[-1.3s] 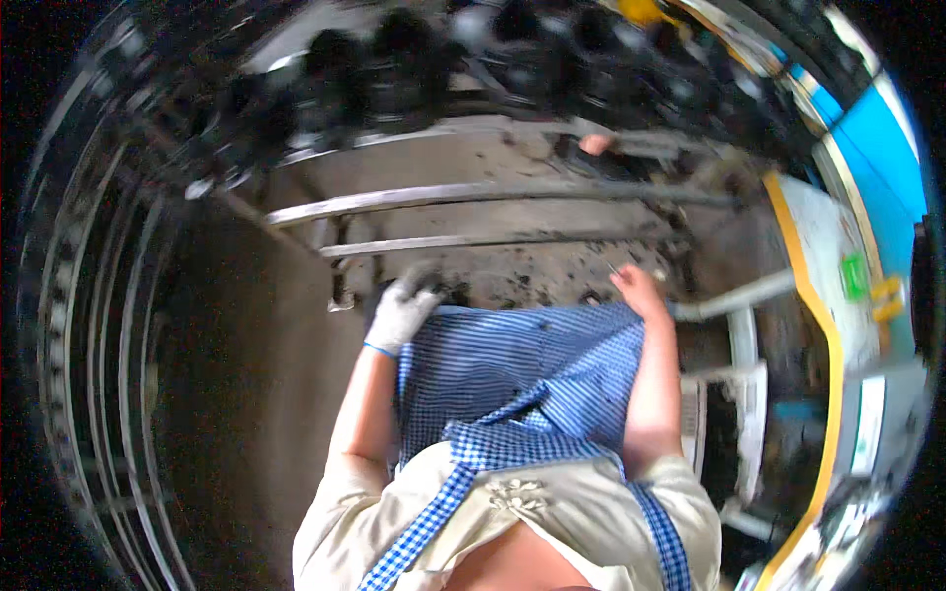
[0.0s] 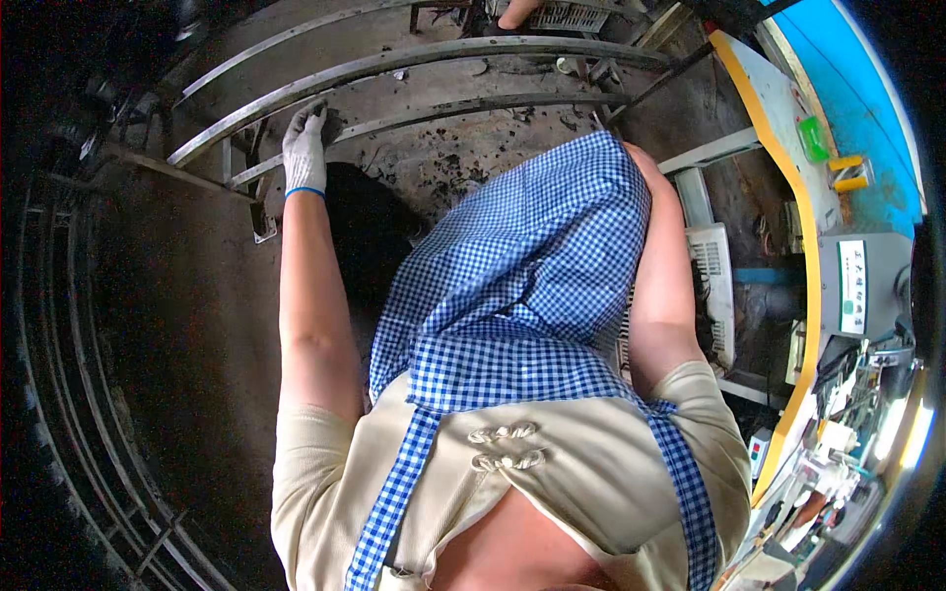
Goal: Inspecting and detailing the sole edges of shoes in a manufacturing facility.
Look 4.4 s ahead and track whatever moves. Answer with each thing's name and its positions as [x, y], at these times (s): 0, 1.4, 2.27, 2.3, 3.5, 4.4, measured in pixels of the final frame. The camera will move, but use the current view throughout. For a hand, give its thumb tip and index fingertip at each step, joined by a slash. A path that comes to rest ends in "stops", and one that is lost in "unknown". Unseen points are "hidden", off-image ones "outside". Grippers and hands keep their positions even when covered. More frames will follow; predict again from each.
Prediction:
black leather shoe: hidden hidden hidden hidden [450, 195] [459, 223]
thin metal trimming knife: [600, 124] [591, 136] hidden hidden hidden [512, 206]
left hand: [318, 113]/[323, 101] [346, 109]/[351, 99] unknown
right hand: [610, 145]/[600, 148] [597, 150]/[588, 152] [529, 119]/[526, 123] [510, 130]/[510, 132] [458, 260]/[492, 181] [511, 208]/[513, 201]

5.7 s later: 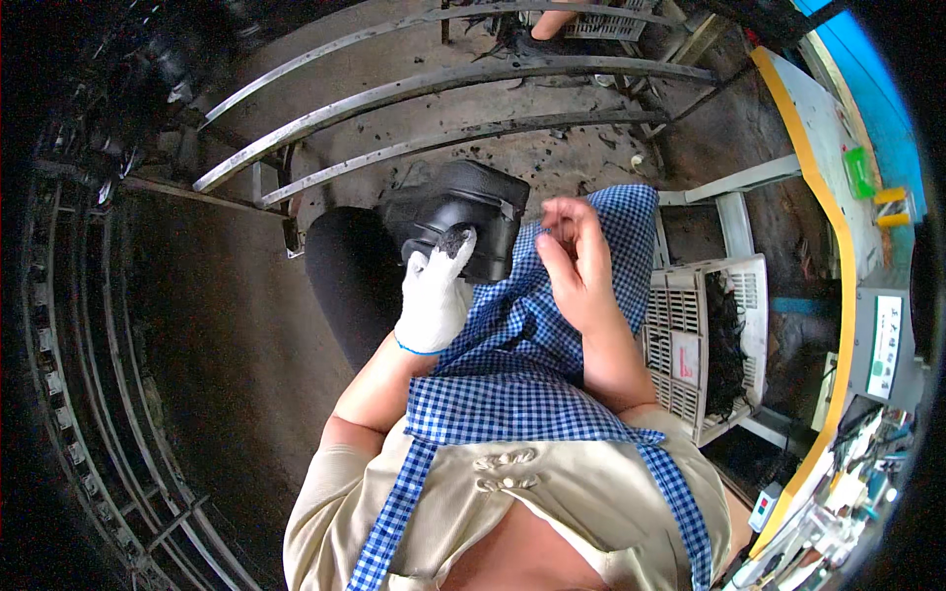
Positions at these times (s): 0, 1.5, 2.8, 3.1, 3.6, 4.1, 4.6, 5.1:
black leather shoe: [458, 219] [401, 233] [400, 235] [396, 233] [392, 234] [411, 251] [440, 229] [469, 202]
thin metal trimming knife: [560, 229] [490, 221] hidden [486, 217] [488, 218] [510, 175] [535, 207] [551, 218]
left hand: [465, 264]/[476, 230] [472, 262]/[452, 219] [463, 268]/[458, 231] [452, 264]/[453, 232] [469, 259]/[443, 218] [493, 269]/[483, 232] [501, 311]/[516, 288] [370, 238]/[357, 197]
right hand: [535, 234]/[546, 212] [510, 268]/[501, 224] unknown

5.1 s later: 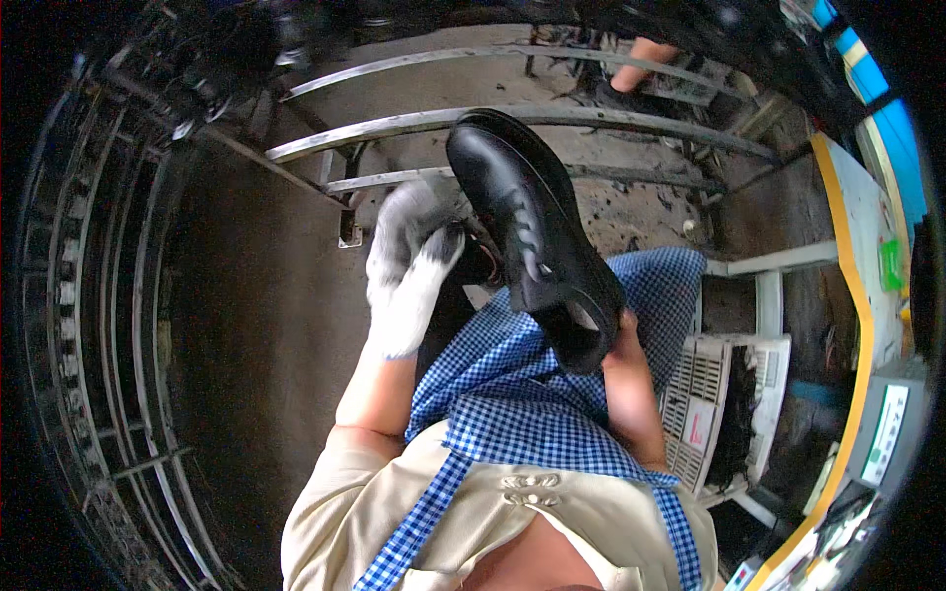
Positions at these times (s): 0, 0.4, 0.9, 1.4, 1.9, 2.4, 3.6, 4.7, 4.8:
black leather shoe: [535, 236] [493, 281] [527, 326] [522, 337] [521, 338] [519, 336] [534, 368] stops
thin metal trimming knife: [610, 267] [616, 277] [587, 287] [564, 302] [566, 301] [565, 292] [574, 369] [570, 356] [569, 356]
left hand: [456, 249]/[448, 207] [480, 249]/[462, 184] [547, 318]/[542, 246] [541, 330]/[533, 255] [533, 327]/[528, 256] [528, 322]/[524, 251] [580, 367]/[590, 311] [572, 355]/[578, 305] [572, 354]/[577, 304]
right hand: [606, 313]/[581, 292] [592, 294]/[586, 282] [601, 303]/[586, 271] [604, 325]/[579, 303] [603, 325]/[583, 301] [604, 322]/[585, 297] [616, 358]/[619, 339] [614, 343]/[618, 336] [612, 343]/[617, 336]

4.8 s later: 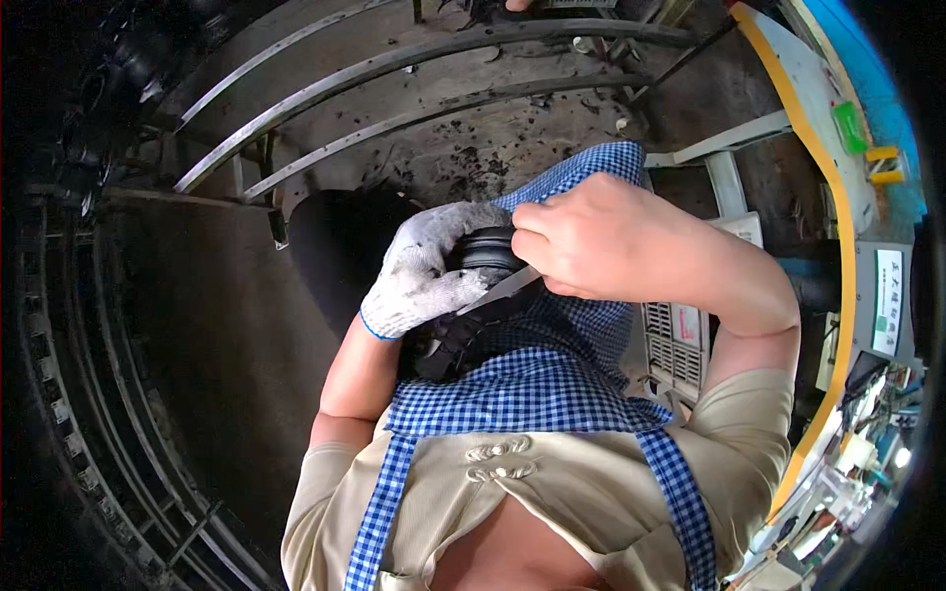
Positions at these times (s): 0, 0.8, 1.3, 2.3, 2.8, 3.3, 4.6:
black leather shoe: [473, 304] [446, 281] stops
thin metal trimming knife: [506, 287] [483, 226] [478, 222] [501, 224] [504, 227] [505, 225] [500, 210]
left hand: [508, 283]/[502, 227] [453, 257]/[438, 188] [452, 260]/[436, 194] [450, 262]/[437, 195] [445, 260]/[435, 195] stops
right hand: [550, 259]/[553, 249] [537, 251]/[500, 223] [541, 248]/[495, 222] [557, 242]/[526, 222] [560, 247]/[526, 223] [562, 244]/[529, 222] [555, 231]/[525, 212]

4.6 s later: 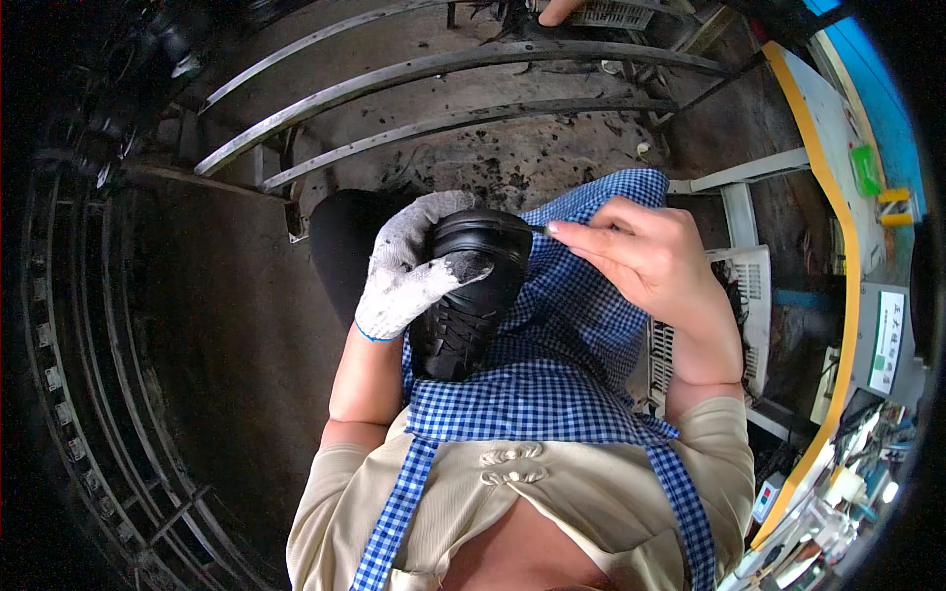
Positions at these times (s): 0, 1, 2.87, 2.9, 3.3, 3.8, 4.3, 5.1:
black leather shoe: [470, 294] [471, 296] [465, 270] [467, 269] [450, 269] [462, 262] [463, 260] [455, 264]
thin metal trimming knife: [537, 229] [540, 244] [847, 280] [855, 283] [870, 188] [877, 180] [771, 93] [520, 157]
small white pointed glue applicator: hidden hidden hidden hidden hidden hidden [822, 165] [641, 142]
left hand: [479, 268]/[469, 206] [478, 271]/[469, 206] [433, 212]/[421, 169] [434, 210]/[423, 168] [400, 218]/[397, 174] [425, 214]/[417, 175] [446, 211]/[438, 173] [447, 208]/[435, 169]
right hand: [586, 254]/[561, 234] [591, 264]/[567, 245] [826, 250]/[799, 247] [848, 259]/[822, 246] [870, 192]/[871, 199] [889, 199]/[885, 201] [811, 144]/[799, 129] [593, 145]/[581, 138]

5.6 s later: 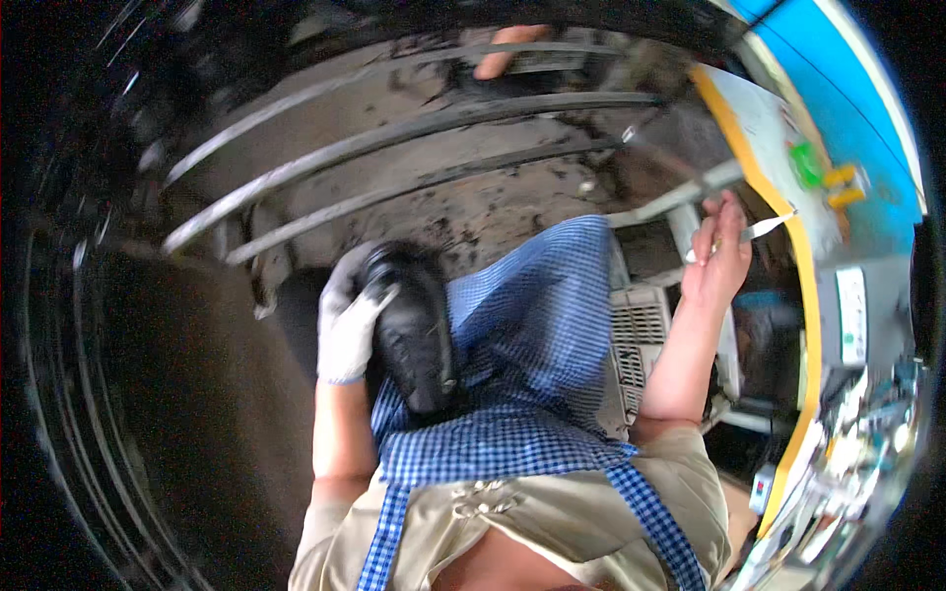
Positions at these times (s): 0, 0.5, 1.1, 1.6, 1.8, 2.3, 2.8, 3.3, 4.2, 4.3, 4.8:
black leather shoe: [411, 328] [413, 329] [422, 333] [418, 347] [420, 348] [424, 351] [426, 351] [430, 352] [444, 367] [449, 362] [396, 324]
thin metal trimming knife: [673, 165] [829, 189] [592, 182] [442, 296] [441, 288] [446, 293] [449, 292] [452, 307] [455, 329] [459, 318] [544, 252]
small white pointed glue applicator: [754, 232] [822, 219] hidden hidden hidden hidden hidden hidden hidden hidden hidden
left hand: [392, 286]/[378, 247] [374, 281]/[368, 249] [410, 299]/[394, 252] [413, 318]/[397, 268] [413, 320]/[400, 269] [420, 327]/[405, 274] [422, 326]/[406, 274] [428, 324]/[418, 274] [480, 338]/[470, 291] [473, 347]/[465, 288] [362, 283]/[354, 242]
right hand: [733, 209]/[720, 193] [839, 206]/[838, 203] [611, 221]/[602, 199] [500, 300]/[463, 292] [501, 292]/[460, 287] [501, 297]/[464, 293] [507, 298]/[468, 289] [502, 305]/[475, 279] [509, 316]/[503, 298] [511, 300]/[503, 291] [521, 271]/[523, 259]

